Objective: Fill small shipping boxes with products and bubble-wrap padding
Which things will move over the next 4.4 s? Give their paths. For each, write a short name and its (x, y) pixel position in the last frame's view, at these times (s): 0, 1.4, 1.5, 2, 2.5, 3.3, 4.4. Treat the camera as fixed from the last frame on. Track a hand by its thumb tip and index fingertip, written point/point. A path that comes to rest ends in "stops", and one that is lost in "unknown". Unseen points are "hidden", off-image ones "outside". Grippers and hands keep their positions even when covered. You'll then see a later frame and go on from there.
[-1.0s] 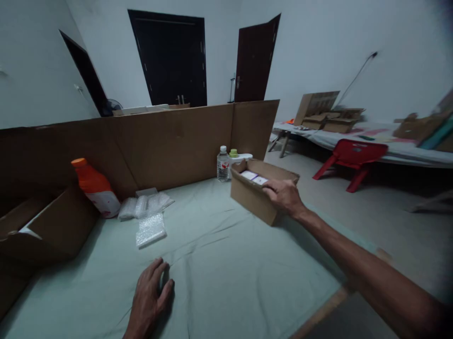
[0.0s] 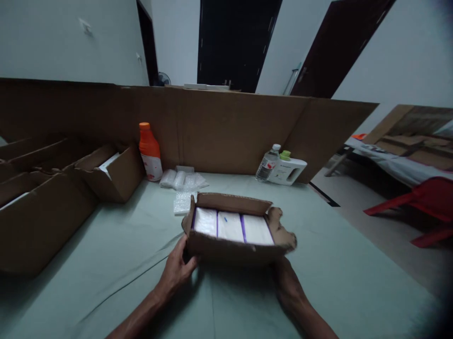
small cardboard box of purple-edged tissue packs: (236, 234) (198, 220) (199, 221) (186, 211) (186, 211) (185, 206) (181, 212)
large bubble-wrap sheet: (183, 203) (151, 260) (153, 259) (170, 292) (179, 318) (177, 299) (197, 286)
left hand: (197, 253)/(197, 236) (138, 297)/(144, 265) (151, 287)/(150, 261) (145, 316)/(169, 300) outside outside/(164, 335) (164, 309)/(183, 301)
right hand: (270, 242)/(253, 237) (225, 260)/(223, 249) (222, 269)/(222, 252) (213, 256)/(209, 250) (173, 296)/(165, 281) (218, 231)/(219, 220) (198, 287)/(190, 270)

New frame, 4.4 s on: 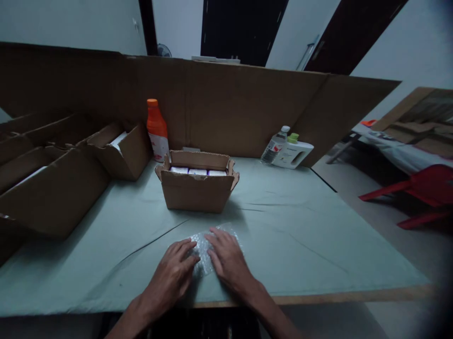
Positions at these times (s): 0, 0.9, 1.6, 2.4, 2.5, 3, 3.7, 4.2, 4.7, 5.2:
large bubble-wrap sheet: (209, 250) (206, 250) (202, 257) (201, 262) (201, 264) (201, 268) (200, 170) (204, 158) (200, 174) (200, 176)
left hand: (183, 265)/(199, 259) (174, 258)/(181, 245) (169, 263)/(171, 251) (176, 268)/(180, 263) (175, 269)/(178, 263) (171, 270)/(178, 264) (166, 170)/(171, 166) (184, 150)/(187, 149) (181, 172)/(182, 177) (179, 173)/(180, 174)
right hand: (211, 250)/(203, 237) (233, 242)/(231, 244) (228, 249)/(230, 240) (229, 259)/(224, 244) (231, 257)/(224, 242) (229, 259)/(219, 251) (232, 171)/(226, 165) (225, 154)/(220, 150) (226, 176)/(220, 179) (231, 178)/(224, 177)

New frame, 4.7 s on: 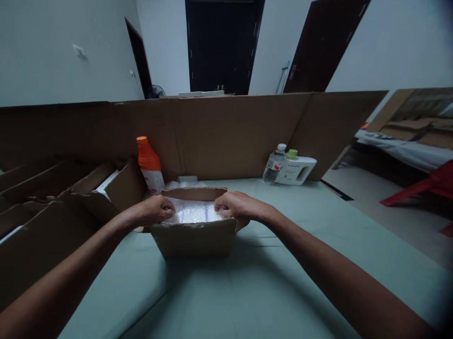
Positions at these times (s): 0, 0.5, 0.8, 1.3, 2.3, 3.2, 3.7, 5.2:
small cardboard box of purple-edged tissue packs: (195, 226) (195, 226) (195, 226) (195, 226) (219, 215) (103, 286) (80, 282) (84, 271)
large bubble-wrap sheet: (195, 212) (194, 214) (194, 216) (195, 210) (214, 203) (100, 276) (78, 265) (81, 256)
left hand: (171, 214)/(174, 218) (169, 216)/(171, 215) (166, 218)/(156, 229) (138, 239)/(133, 229) (183, 239)/(170, 209) outside/(30, 337) (70, 334)/(45, 333) (85, 328)/(51, 323)
right hand: (224, 213)/(218, 215) (230, 214)/(223, 213) (232, 208)/(224, 210) (262, 220)/(259, 211) (239, 234)/(248, 213) (153, 283)/(156, 256) (146, 271)/(145, 241) (151, 268)/(146, 265)

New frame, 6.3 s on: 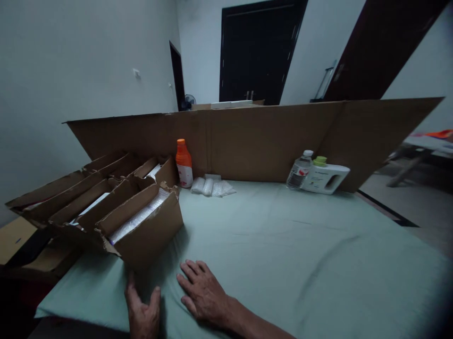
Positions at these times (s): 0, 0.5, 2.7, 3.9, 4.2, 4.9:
small cardboard box of purple-edged tissue packs: (142, 226) (142, 226) (125, 215) (130, 217) stops
large bubble-wrap sheet: (139, 217) (139, 217) (118, 203) (154, 192) stops
left hand: (154, 280)/(132, 268) (163, 279)/(150, 264) (141, 259)/(129, 251) (217, 254)/(219, 247) stops
right hand: (180, 302)/(177, 279) (181, 305)/(178, 284) (148, 255)/(148, 237) (218, 246)/(216, 239) (217, 247)/(215, 240) (244, 249)/(242, 237)

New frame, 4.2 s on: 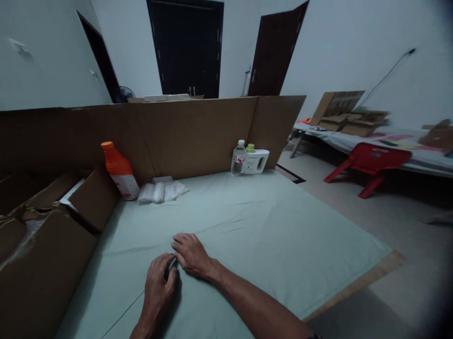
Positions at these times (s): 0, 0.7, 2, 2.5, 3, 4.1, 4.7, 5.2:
large bubble-wrap sheet: (21, 240) (21, 240) (21, 240) (21, 240) (21, 240) (86, 189) (121, 198) (143, 203)
small bubble-wrap piece: hidden hidden hidden hidden outside outside (9, 228) (134, 182)
left hand: (174, 266)/(176, 257) (173, 267)/(174, 259) (182, 298)/(192, 283) unknown
right hand: (175, 256)/(172, 249) (202, 246)/(199, 235) (239, 265)/(233, 250) (240, 263)/(234, 247) unknown

